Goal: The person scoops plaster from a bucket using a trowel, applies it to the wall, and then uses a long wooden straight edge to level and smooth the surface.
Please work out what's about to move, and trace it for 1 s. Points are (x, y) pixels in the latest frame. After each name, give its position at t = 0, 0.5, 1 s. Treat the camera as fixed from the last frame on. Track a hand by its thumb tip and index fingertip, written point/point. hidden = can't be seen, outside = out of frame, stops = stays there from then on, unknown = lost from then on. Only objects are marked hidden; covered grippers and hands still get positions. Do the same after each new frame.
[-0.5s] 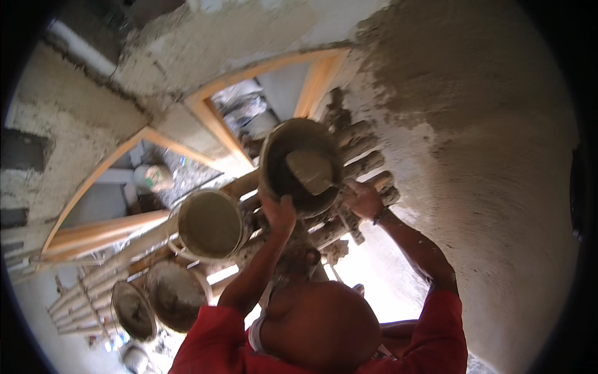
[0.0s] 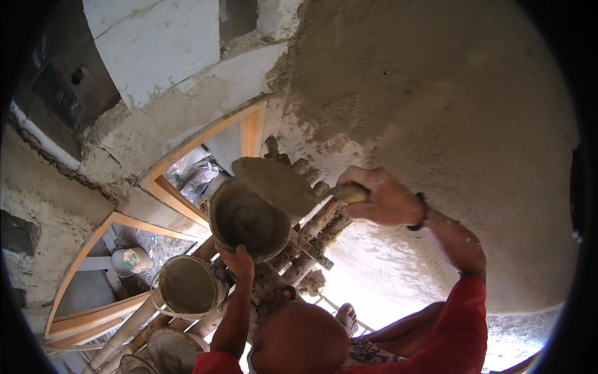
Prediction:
plastering trowel with wooden handle: (288, 187) (446, 99) (224, 232)
dark round plaster bucket: (249, 221) (244, 219) (221, 225)
left hand: (238, 249)/(217, 239) (235, 248)/(215, 239) (216, 251)/(206, 248)
right hand: (341, 209)/(337, 186) (461, 129)/(452, 107) (259, 228)/(255, 219)

